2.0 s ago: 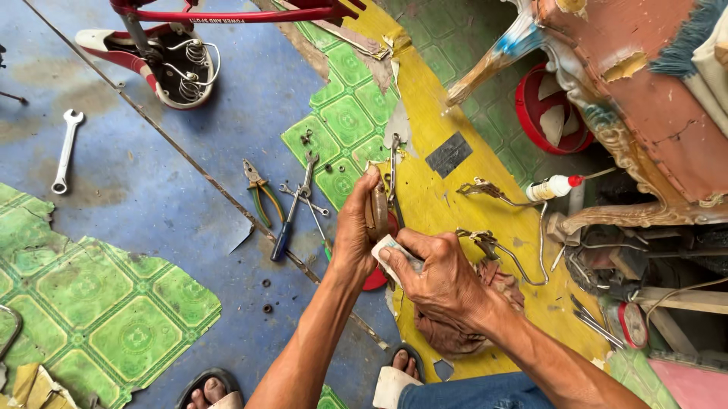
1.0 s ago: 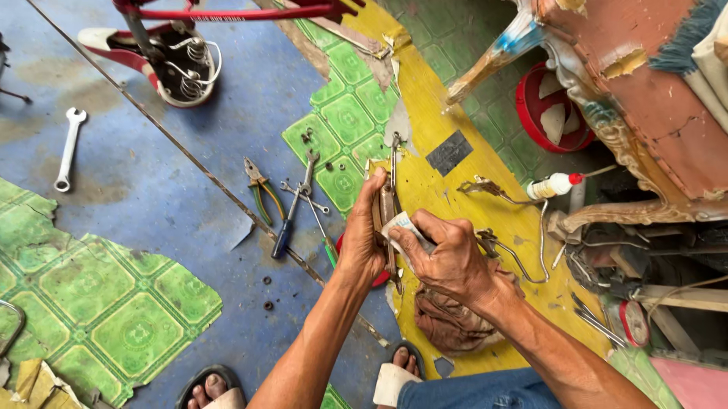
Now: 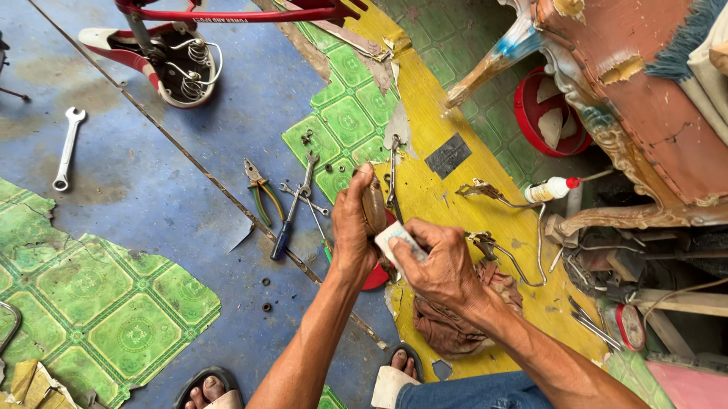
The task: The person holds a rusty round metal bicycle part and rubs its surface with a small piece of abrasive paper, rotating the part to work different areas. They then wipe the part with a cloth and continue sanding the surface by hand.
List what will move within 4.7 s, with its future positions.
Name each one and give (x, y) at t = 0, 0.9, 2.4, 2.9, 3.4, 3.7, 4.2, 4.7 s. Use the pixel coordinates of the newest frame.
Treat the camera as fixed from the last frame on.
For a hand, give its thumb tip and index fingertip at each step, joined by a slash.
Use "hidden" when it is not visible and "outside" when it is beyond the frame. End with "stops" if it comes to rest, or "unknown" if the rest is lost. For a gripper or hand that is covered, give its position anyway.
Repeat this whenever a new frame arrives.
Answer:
rusty round metal bicycle part: (374, 211) (383, 220) (388, 218) (374, 209) (387, 220) (390, 225) stops
small folded white sandpaper: (395, 241) (405, 240) (401, 233) (409, 223) (419, 217) (415, 218) (417, 214) (413, 220)
left hand: (361, 171)/(366, 185) (371, 176)/(370, 191) (379, 180)/(378, 189) (389, 192)/(370, 193) (363, 194)/(371, 197) (372, 198)/(376, 198) (375, 195)/(378, 202) (371, 192)/(374, 199)
right hand: (393, 242)/(403, 249) (398, 236)/(413, 245) (394, 234)/(412, 238) (404, 219)/(416, 215) (412, 215)/(422, 217) (408, 214)/(411, 212) (410, 215)/(415, 218) (409, 218)/(415, 224)

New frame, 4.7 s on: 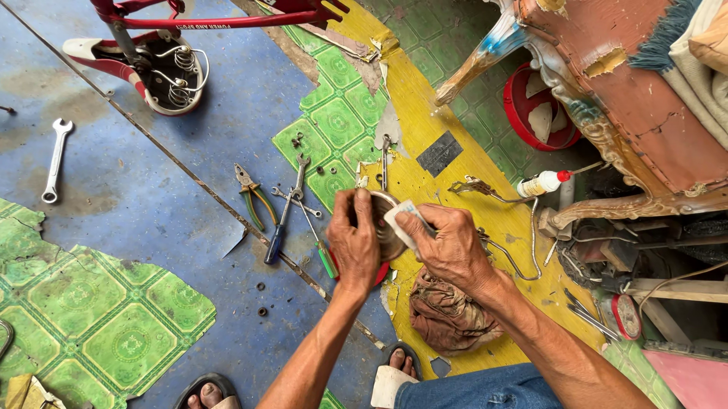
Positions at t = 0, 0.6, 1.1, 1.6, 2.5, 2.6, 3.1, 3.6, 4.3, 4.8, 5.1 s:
rusty round metal bicycle part: (382, 227) (386, 233) (398, 249) (386, 253) (381, 254) (381, 254) (386, 234) (381, 216) (378, 240) (380, 249) (382, 249)
small folded white sandpaper: (405, 219) (417, 195) (407, 203) (396, 208) (395, 213) (394, 214) (415, 196) (415, 195) (393, 208) (394, 214) (401, 213)
left hand: (362, 192)/(366, 199) (369, 196)/(384, 207) (387, 210)/(402, 209) (379, 212)/(402, 217) (374, 211)/(401, 213) (369, 210)/(395, 213) (335, 208)/(404, 209) (388, 229)/(389, 211) (363, 210)/(368, 209) (368, 211)/(372, 215) (375, 209)/(378, 213)
right hand: (400, 217)/(407, 223) (414, 195)/(410, 210) (395, 209)/(400, 214) (385, 217)/(387, 209) (386, 216)/(382, 212) (387, 216)/(385, 203) (413, 193)/(407, 214) (412, 190)/(406, 198) (394, 211)/(392, 231) (388, 215)/(389, 237) (394, 211)/(400, 238)

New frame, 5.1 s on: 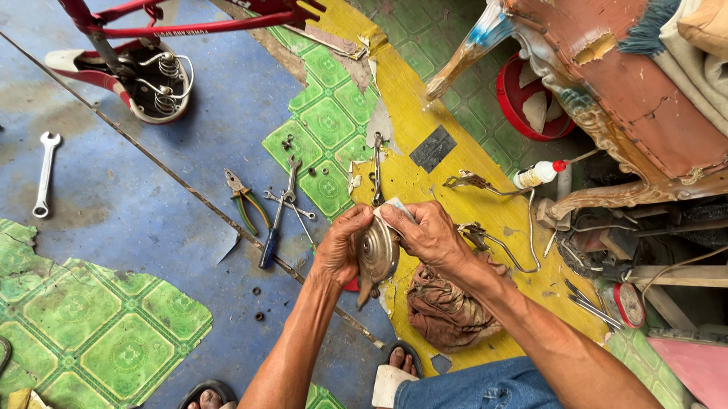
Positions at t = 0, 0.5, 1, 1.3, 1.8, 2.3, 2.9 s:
rusty round metal bicycle part: (377, 249) (361, 235) (357, 235) (361, 237) (358, 231) stops
small folded white sandpaper: (394, 211) (379, 212) (374, 230) (371, 234) (370, 243) (374, 242) (375, 236)
left hand: (368, 208)/(372, 212) (342, 195)/(356, 200) (335, 188)/(347, 207) (345, 197)/(353, 211) (347, 194)/(358, 212) (342, 194)/(354, 209) (344, 201)/(357, 213)
right hand: (386, 210)/(394, 236) (380, 213)/(371, 231) (365, 233)/(362, 223) (362, 234)/(362, 220) (359, 240)/(362, 234) (361, 239)/(366, 236) (363, 235)/(369, 238)

